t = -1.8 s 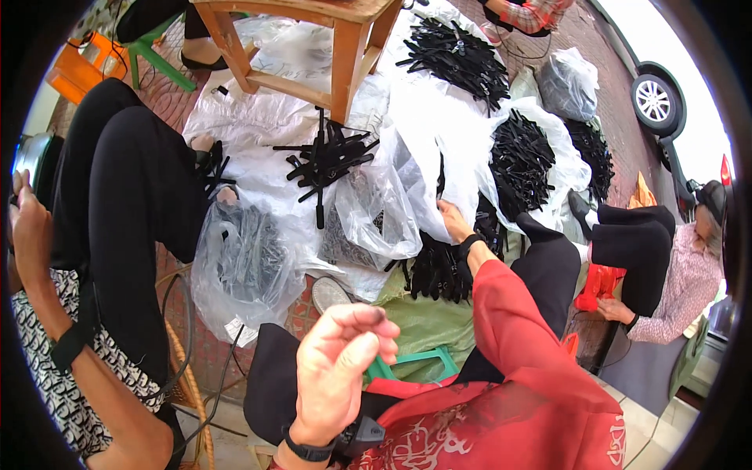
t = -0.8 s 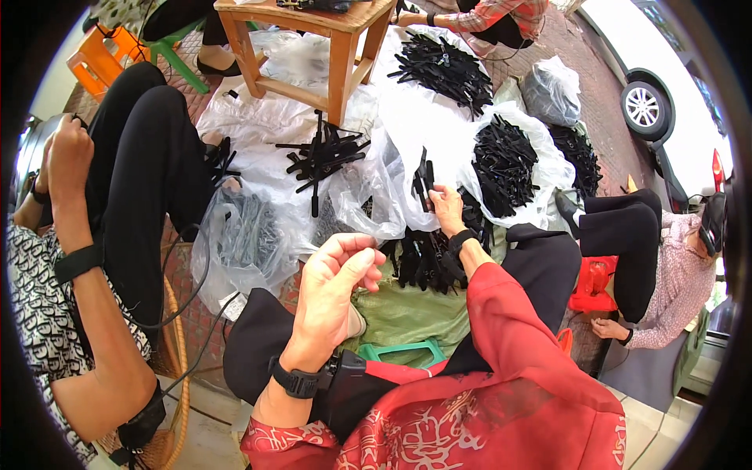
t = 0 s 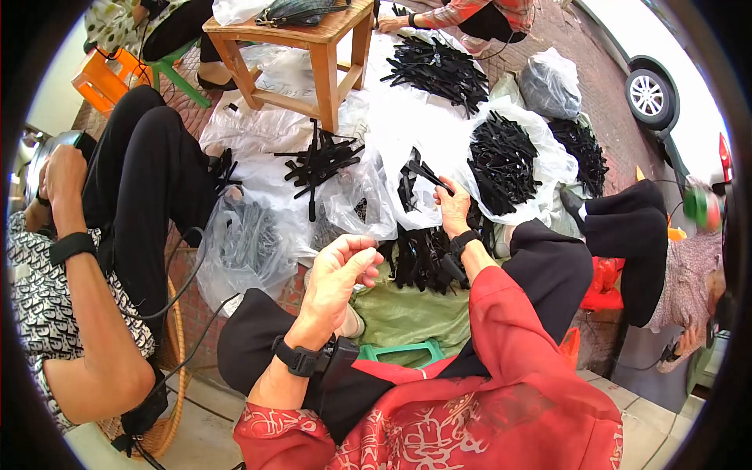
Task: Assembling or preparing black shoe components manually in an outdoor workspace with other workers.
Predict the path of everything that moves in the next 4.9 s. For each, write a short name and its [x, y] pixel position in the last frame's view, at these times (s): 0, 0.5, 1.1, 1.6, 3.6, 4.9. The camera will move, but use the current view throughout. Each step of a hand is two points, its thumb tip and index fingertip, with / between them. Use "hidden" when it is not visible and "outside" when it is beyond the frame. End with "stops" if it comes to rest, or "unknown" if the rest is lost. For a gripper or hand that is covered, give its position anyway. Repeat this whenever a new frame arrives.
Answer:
black strap: [428, 175] [386, 186] [366, 224] [329, 225] [305, 366] [347, 244]
black strap: [436, 179] [401, 185] [395, 221] [429, 211] [366, 424] hidden
left hand: [371, 251]/[373, 245] [379, 236]/[381, 232] [365, 222]/[372, 221] [327, 220]/[341, 224] [265, 336]/[286, 335] [352, 237]/[354, 237]
right hand: [440, 185]/[439, 178] [428, 205]/[424, 195] [425, 250]/[414, 235] [440, 234]/[436, 227] [392, 416]/[390, 412] [539, 220]/[527, 199]

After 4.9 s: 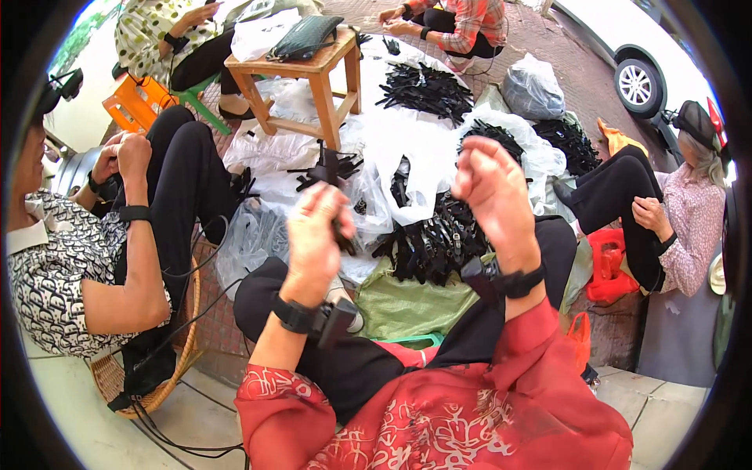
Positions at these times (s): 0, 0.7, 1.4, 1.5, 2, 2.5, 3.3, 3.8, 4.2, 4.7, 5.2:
black strap: [334, 200] [291, 216] [334, 208] [351, 206] [321, 203] [357, 199] [409, 236] [407, 243] [419, 241] [432, 240] [436, 244]
small metal buckle: hidden hidden [366, 219] [371, 217] [383, 210] [405, 197] [461, 213] [439, 222] [471, 206] [458, 211] [459, 223]
left hand: [337, 193]/[339, 195] [285, 215]/[297, 210] [336, 215]/[329, 200] [355, 215]/[349, 198] [321, 204]/[314, 184] [356, 198]/[354, 173] [414, 231]/[408, 222] [412, 238]/[411, 227] [431, 228]/[429, 218] [435, 236]/[437, 225] [439, 241]/[444, 232]
right hand: [475, 157]/[463, 147] [368, 231]/[361, 227] [369, 223]/[372, 222] [373, 218]/[377, 219] [373, 207]/[368, 203] [407, 202]/[406, 187] [465, 217]/[467, 211] [460, 220]/[449, 207] [481, 199]/[475, 201] [470, 214]/[463, 199] [474, 220]/[465, 207]

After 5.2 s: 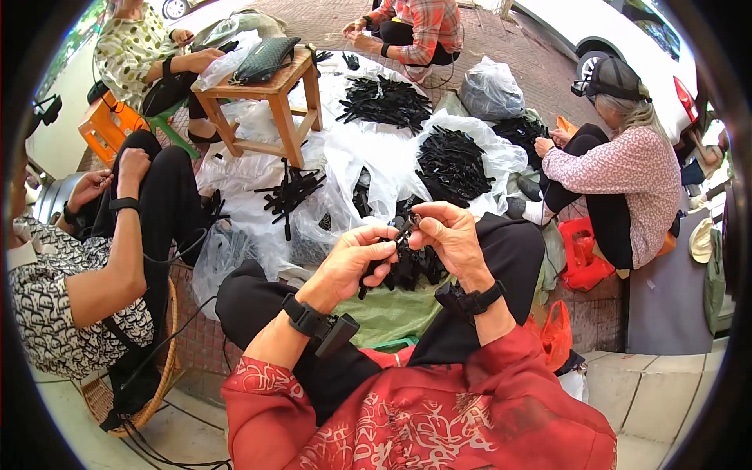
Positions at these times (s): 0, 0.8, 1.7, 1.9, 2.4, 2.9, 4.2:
black strap: [389, 247] [390, 258] [406, 255] [407, 249] [402, 252] [396, 252] [410, 277]
small metal buckle: [410, 224] [405, 246] [405, 256] [404, 246] [397, 248] hidden [422, 271]
left hand: [391, 243]/[397, 234] [393, 239]/[399, 244] [402, 255]/[402, 257] [397, 244]/[398, 244] [381, 231]/[389, 227] [401, 249]/[402, 250] [403, 274]/[412, 275]
right hand: [424, 220]/[415, 208] [415, 248]/[406, 236] [416, 260]/[409, 247] [416, 259]/[410, 243] [410, 259]/[406, 243] [414, 260]/[409, 246] [430, 279]/[424, 261]

